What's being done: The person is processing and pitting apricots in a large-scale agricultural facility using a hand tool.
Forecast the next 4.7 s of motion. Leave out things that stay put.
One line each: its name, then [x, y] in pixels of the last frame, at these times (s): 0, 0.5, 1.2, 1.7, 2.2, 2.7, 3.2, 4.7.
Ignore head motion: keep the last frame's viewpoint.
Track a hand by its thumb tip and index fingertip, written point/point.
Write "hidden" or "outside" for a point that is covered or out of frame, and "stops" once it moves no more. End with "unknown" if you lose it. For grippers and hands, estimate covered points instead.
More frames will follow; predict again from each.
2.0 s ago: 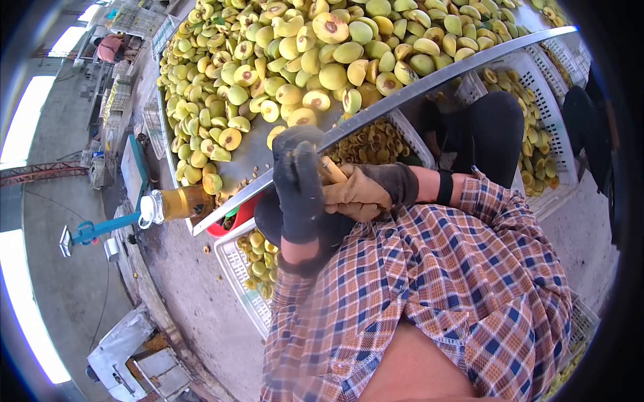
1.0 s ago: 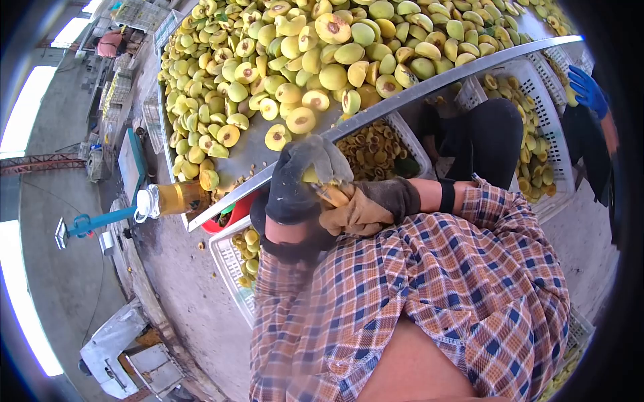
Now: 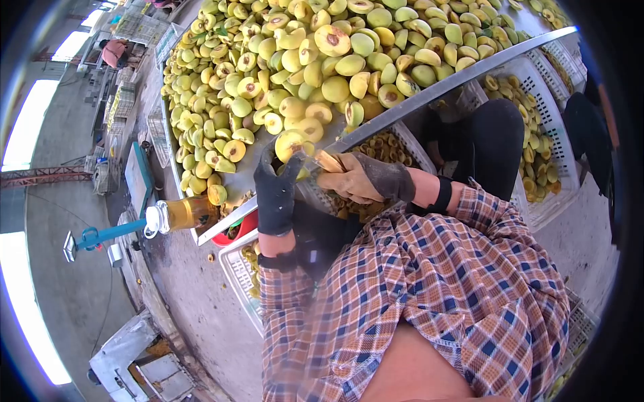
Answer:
wooden-handled pitting tool: [326, 161] [333, 160] [350, 182] [345, 203] [370, 174] [366, 177] [330, 155] [365, 164]
apricot half: [292, 146] [304, 148] [331, 167] [336, 181] [219, 251] hidden hidden hidden
apricot half: [310, 130] [310, 130] [310, 130] [310, 130] [310, 130] [310, 130] [305, 148] hidden
left hand: [300, 154]/[287, 139] [309, 159]/[289, 145] [332, 183]/[319, 154] [311, 159]/[342, 162] [203, 252]/[213, 242] [315, 134]/[298, 121] [282, 137]/[300, 125] [290, 126]/[276, 118]
right hand: [323, 183]/[332, 187] [328, 182]/[331, 185] [351, 195]/[353, 207] [354, 236]/[357, 237] [370, 182]/[373, 186] [361, 190]/[369, 192] [329, 174]/[333, 180] [366, 174]/[371, 179]

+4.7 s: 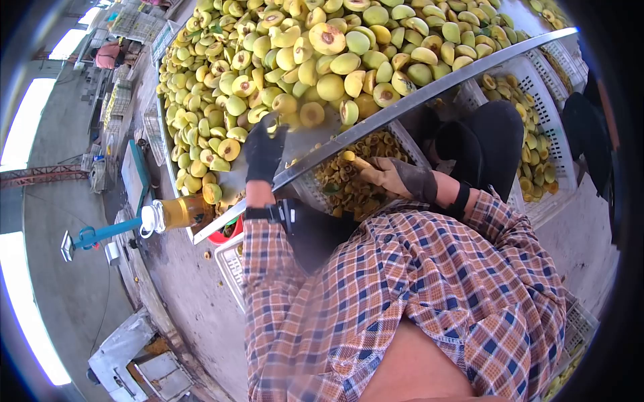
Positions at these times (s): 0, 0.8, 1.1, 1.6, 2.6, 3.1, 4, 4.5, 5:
wooden-handled pitting tool: [360, 164] [325, 160] [337, 164] [340, 172] [359, 179] [361, 177] [355, 193] [353, 192] [354, 188]
apricot half: hidden [306, 178] [318, 188] [321, 198] [268, 155] [229, 223] hidden hidden hidden
apricot half: [272, 126] [305, 152] [312, 158] [318, 163] [235, 188] [208, 196] hidden hidden hidden
left hand: [284, 125]/[270, 117] [287, 157]/[289, 142] [291, 150]/[314, 145] [309, 152]/[329, 153] [275, 127]/[257, 115] [205, 210]/[196, 201] [270, 255]/[264, 252] [273, 242]/[267, 241] [264, 277]/[252, 275]
right hand: [361, 174]/[367, 178] [337, 171]/[337, 175] [342, 180]/[347, 169] [343, 182]/[343, 183] [358, 181]/[358, 186] [362, 183]/[365, 194] [361, 203]/[365, 214] [357, 201]/[364, 210] [356, 196]/[365, 203]

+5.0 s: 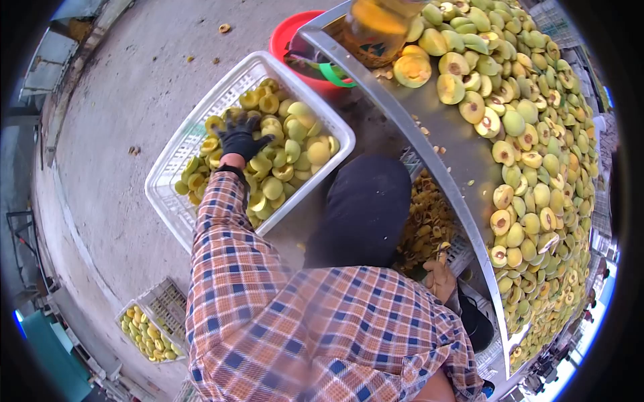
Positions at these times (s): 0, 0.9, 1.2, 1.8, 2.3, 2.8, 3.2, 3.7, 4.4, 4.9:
wooden-handled pitting tool: [442, 258] [436, 249] [431, 248] [431, 249] [436, 259] [445, 258] [467, 282] [498, 287] [484, 285] [482, 290]
white plastic crate of apricots: [252, 153] [253, 166] [253, 162] [265, 155] [264, 142] [268, 139] [454, 331] stops
apricot half: hidden hidden hidden hidden hidden hidden hidden hidden [516, 212] [488, 257]
left hand: [269, 142]/[259, 120] [273, 225]/[268, 221] [267, 220]/[261, 210] [276, 121]/[273, 113] [264, 56]/[256, 50] [286, 39]/[281, 35] [348, 56]/[335, 80] [530, 134]/[537, 112] [528, 199]/[526, 202] [505, 245]/[500, 241]
right hand: [438, 265]/[427, 268] [432, 258]/[422, 262] [430, 255]/[419, 260] [433, 253]/[417, 259] [431, 263]/[425, 262] [441, 260]/[436, 259] [462, 288]/[457, 289] [498, 294]/[486, 284] [487, 295]/[468, 290] [477, 301]/[469, 294]

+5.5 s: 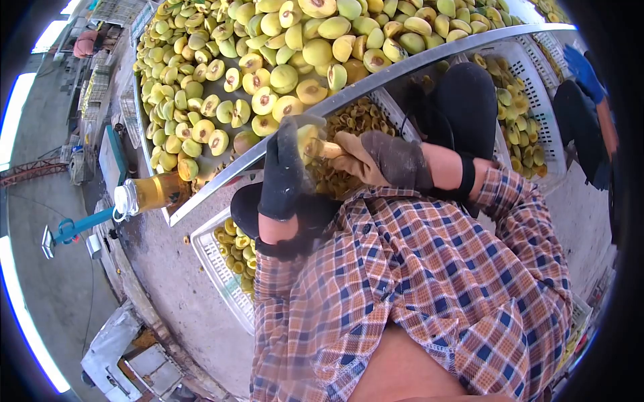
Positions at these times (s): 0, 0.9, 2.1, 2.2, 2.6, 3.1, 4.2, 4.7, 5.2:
wooden-handled pitting tool: [328, 150] [308, 143] [304, 161] [305, 161] [329, 145] [331, 135] [291, 140] [289, 161] [323, 129]
apricot half: [309, 144] [287, 128] [295, 141] [295, 142] [217, 215] hidden hidden hidden hidden
apricot half: [247, 143] [247, 143] [247, 143] [247, 143] [247, 143] [244, 131] [269, 128] [259, 136] hidden
left hand: [294, 125]/[309, 119] [253, 124]/[276, 110] [281, 123]/[302, 124] [278, 118]/[299, 121] [209, 202]/[213, 199] [254, 130]/[239, 124] [233, 123]/[262, 100] [248, 131]/[252, 121] [209, 159]/[200, 154]
right hand: [338, 161]/[338, 152] [311, 152]/[311, 169] [312, 171]/[323, 194] [314, 165]/[325, 191] [333, 156]/[330, 156] [336, 144]/[332, 150] [295, 147]/[301, 167] [300, 174]/[303, 191] [328, 137]/[327, 142]

